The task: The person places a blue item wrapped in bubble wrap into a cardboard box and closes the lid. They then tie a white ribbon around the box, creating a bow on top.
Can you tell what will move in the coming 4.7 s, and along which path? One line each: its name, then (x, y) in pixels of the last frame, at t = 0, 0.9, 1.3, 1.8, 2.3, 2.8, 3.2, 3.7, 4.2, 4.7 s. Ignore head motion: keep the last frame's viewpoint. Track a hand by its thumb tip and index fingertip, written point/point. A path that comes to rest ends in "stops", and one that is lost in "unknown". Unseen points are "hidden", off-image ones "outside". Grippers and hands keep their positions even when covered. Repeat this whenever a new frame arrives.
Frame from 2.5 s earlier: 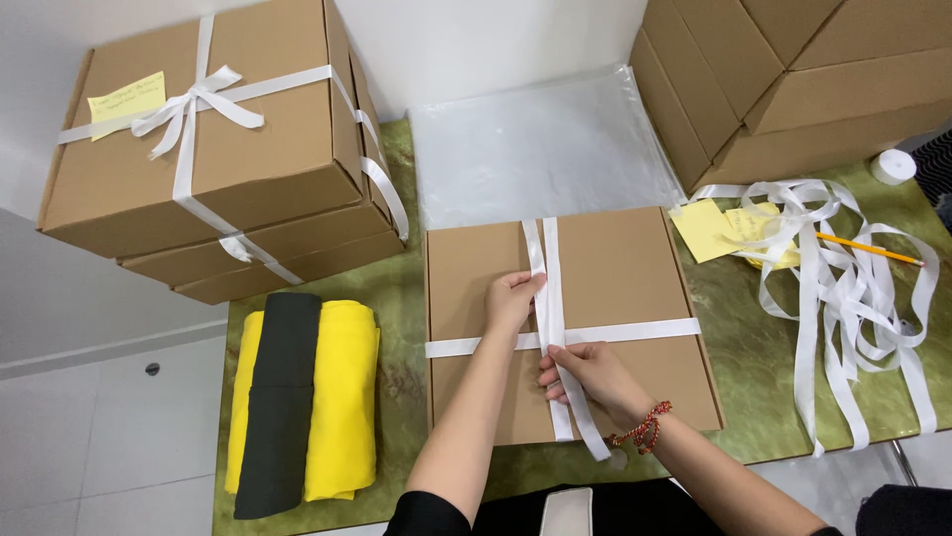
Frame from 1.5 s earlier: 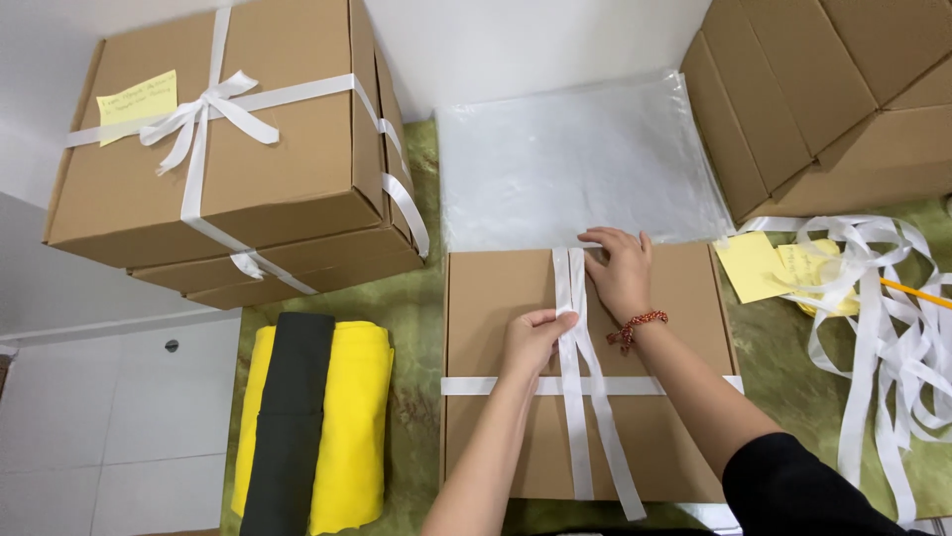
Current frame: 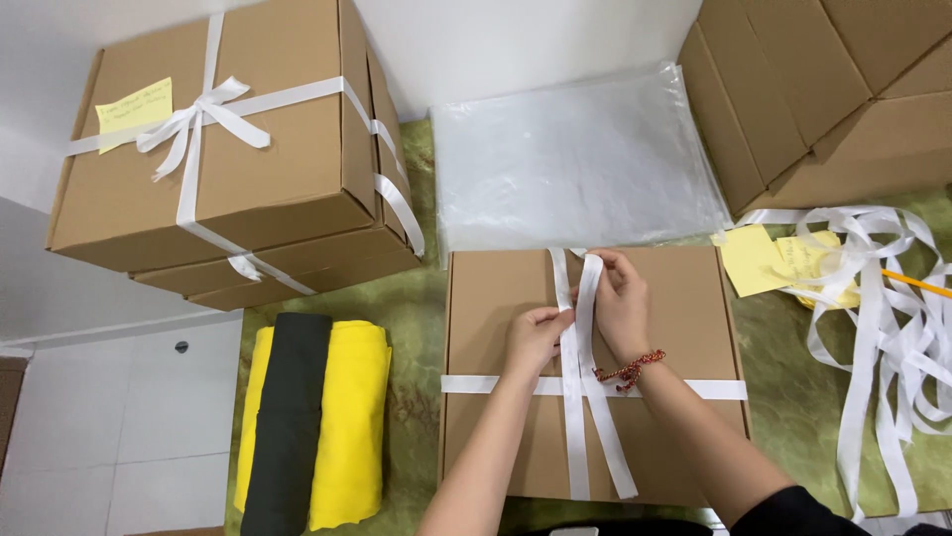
white ribbon: (573, 345) (574, 362) (579, 360) (580, 349) (577, 350) (589, 350) (591, 356) stops
left hand: (575, 312)/(571, 313) (573, 301)/(571, 301) (584, 299)/(581, 302) (586, 292)/(575, 291) (583, 290)/(576, 289) (434, 352)/(434, 352) (446, 375)/(464, 377) (451, 366)/(473, 375) (579, 353)/(571, 350) (601, 338)/(599, 338)
right hand: (597, 267)/(588, 257) (572, 408)/(588, 414) (568, 412)/(585, 416) (588, 335)/(597, 337) (570, 339)/(579, 344) (581, 325)/(589, 341) (586, 314)/(599, 338) (583, 320)/(593, 342) (581, 329)/(580, 341) (741, 340)/(757, 321)

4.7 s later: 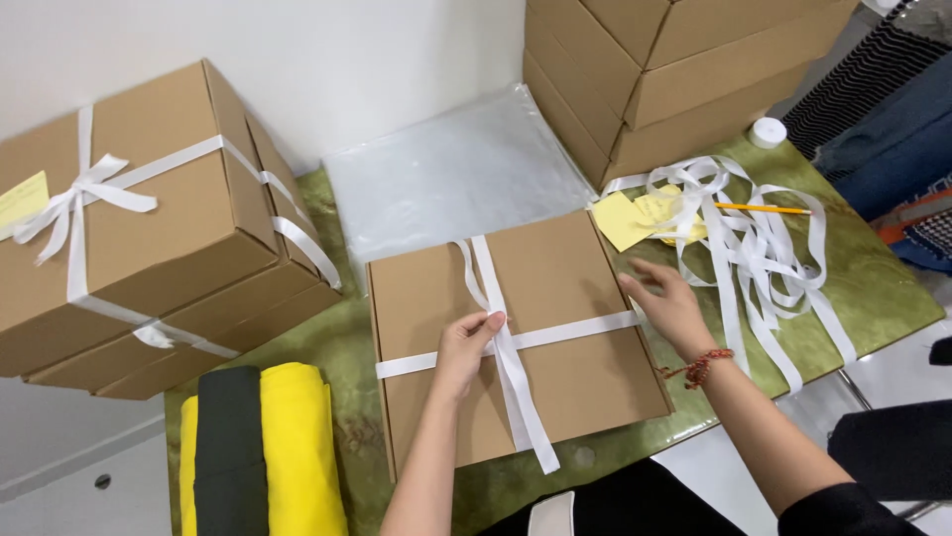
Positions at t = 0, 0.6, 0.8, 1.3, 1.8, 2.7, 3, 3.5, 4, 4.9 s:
white ribbon: (503, 337) (500, 336) (501, 336) (496, 330) (513, 323) (511, 333) (508, 334) (488, 325) (472, 293) (488, 306)
left hand: (505, 313)/(505, 315) (500, 313)/(498, 313) (501, 312)/(499, 314) (499, 309)/(499, 316) (513, 358)/(535, 366) outside (534, 426)/(554, 442) (458, 267)/(465, 269) (454, 205)/(454, 208) (481, 210)/(487, 218)
right hand: (612, 280)/(624, 265) (606, 301)/(609, 307) (605, 292)/(608, 286) (479, 272)/(466, 242) (469, 227)/(452, 228) (465, 211)/(454, 215) (461, 217)/(450, 219) (457, 229)/(452, 228) (461, 234)/(455, 232) (506, 340)/(487, 346)

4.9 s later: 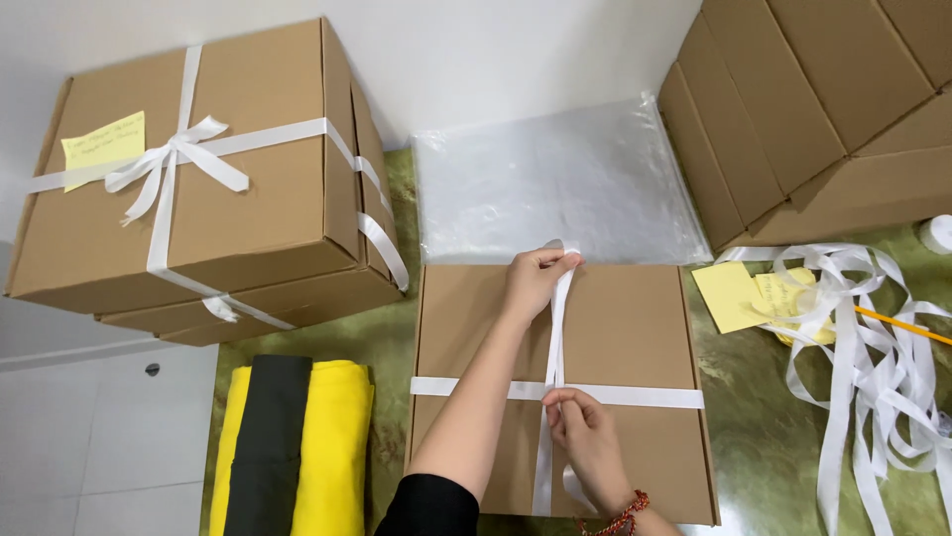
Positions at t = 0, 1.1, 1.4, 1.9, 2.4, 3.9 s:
white ribbon: (555, 365) (558, 363) (562, 370) (562, 367) (554, 378) (553, 410)
flat brown cardboard box: (556, 386) (556, 386) (556, 386) (556, 386) (556, 386) (568, 439)
left hand: (576, 257)/(580, 265) (526, 294)/(537, 301) (555, 298)/(560, 309) (537, 315)/(541, 323) (545, 337)/(550, 340) (556, 378)/(569, 388)
right hand: (565, 405)/(542, 406) (543, 325)/(543, 324) (548, 323)/(546, 323) (555, 293)/(557, 296) (521, 295)/(529, 306) (536, 372)/(532, 376)

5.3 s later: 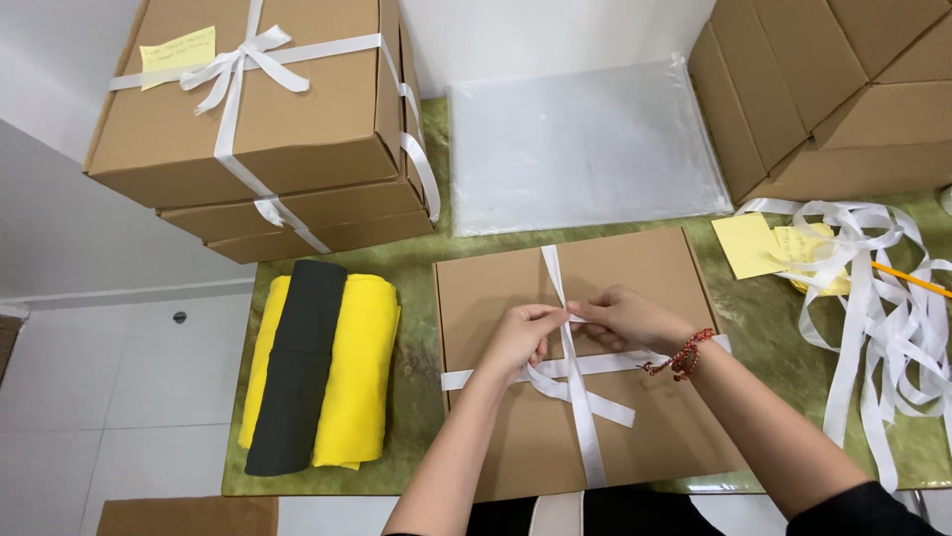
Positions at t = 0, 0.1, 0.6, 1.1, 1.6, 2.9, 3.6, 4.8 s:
white ribbon: (570, 342) (569, 343) (575, 348) (572, 364) (572, 360) (571, 324) (569, 323) (565, 316)
flat brown cardboard box: (583, 359) (583, 360) (583, 359) (583, 359) (583, 359) (573, 330) stops
left hand: (566, 315)/(567, 312) (567, 317)/(569, 316) (554, 344)/(554, 349) (557, 366)/(561, 367) (560, 358)/(562, 362) (577, 301)/(577, 308) (571, 301)/(572, 309) (562, 290)/(565, 300)
right hand: (571, 308)/(583, 330) (576, 319)/(583, 335) (613, 352)/(611, 360) (631, 394)/(636, 403) (644, 356)/(649, 363) (595, 322)/(609, 319) (571, 390)/(584, 400) (592, 293)/(593, 299)

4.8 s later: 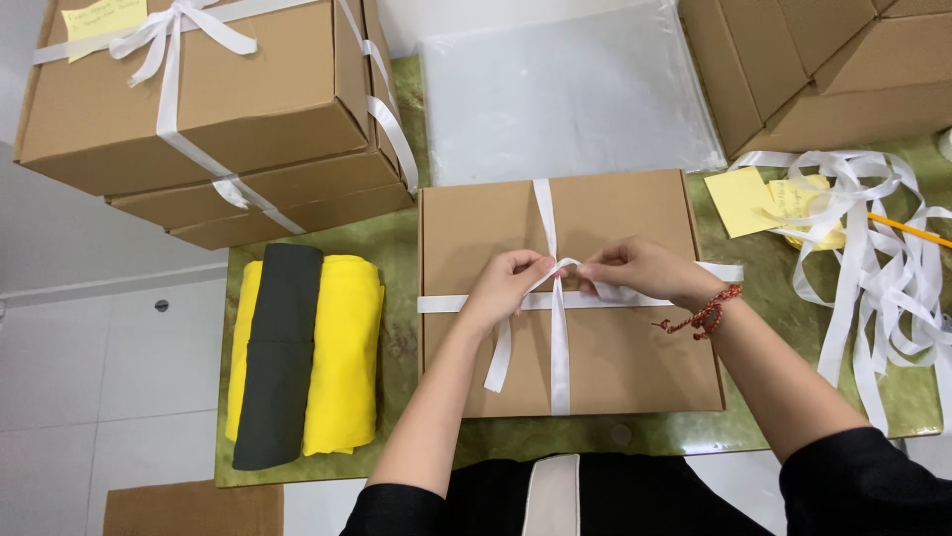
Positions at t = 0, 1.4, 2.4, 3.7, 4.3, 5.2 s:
white ribbon: (558, 287) (553, 291) (564, 288) (558, 288) (558, 289) (549, 311)
flat brown cardboard box: (564, 293) (564, 293) (564, 293) (568, 297) (570, 297) (563, 325)
left hand: (554, 261)/(558, 271) (545, 297)/(550, 292) (544, 290)/(544, 291) (517, 297)/(559, 289) (515, 297)/(561, 292) (520, 300)/(514, 293)
right hand: (585, 262)/(586, 267) (561, 237)/(565, 248) (634, 289)/(634, 286) (636, 281)/(647, 288) (630, 293)/(636, 315) (576, 327)/(591, 354)

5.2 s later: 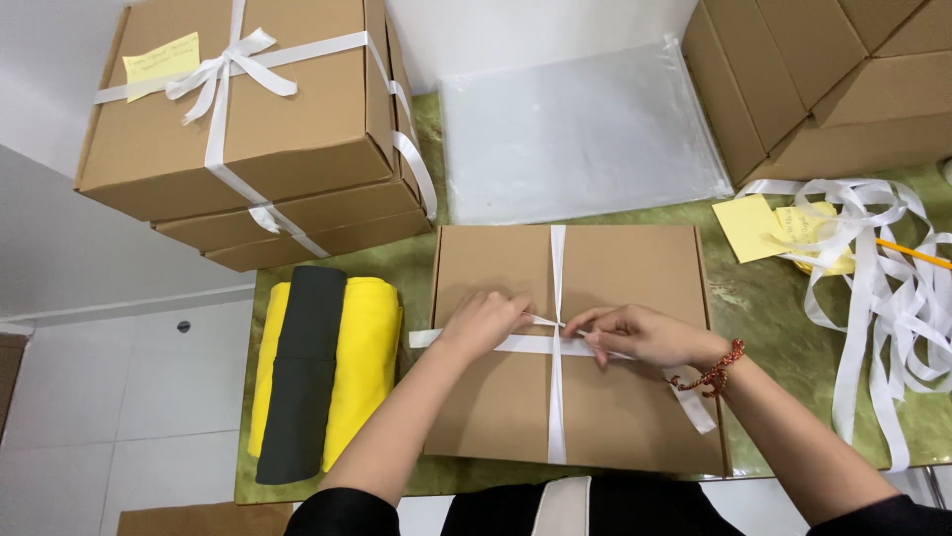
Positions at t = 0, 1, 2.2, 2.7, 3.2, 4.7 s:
white ribbon: (558, 329) (556, 346) stops
left hand: (530, 319)/(524, 312) (527, 342)/(516, 353) (566, 327)/(571, 337) (568, 342)/(577, 332) (572, 356)/(581, 341) (572, 338)/(575, 325)
right hand: (584, 343)/(598, 370) (578, 359)/(593, 387) (590, 334)/(579, 334) (573, 348)/(552, 348) (569, 344)/(559, 350) (579, 349)/(570, 354)

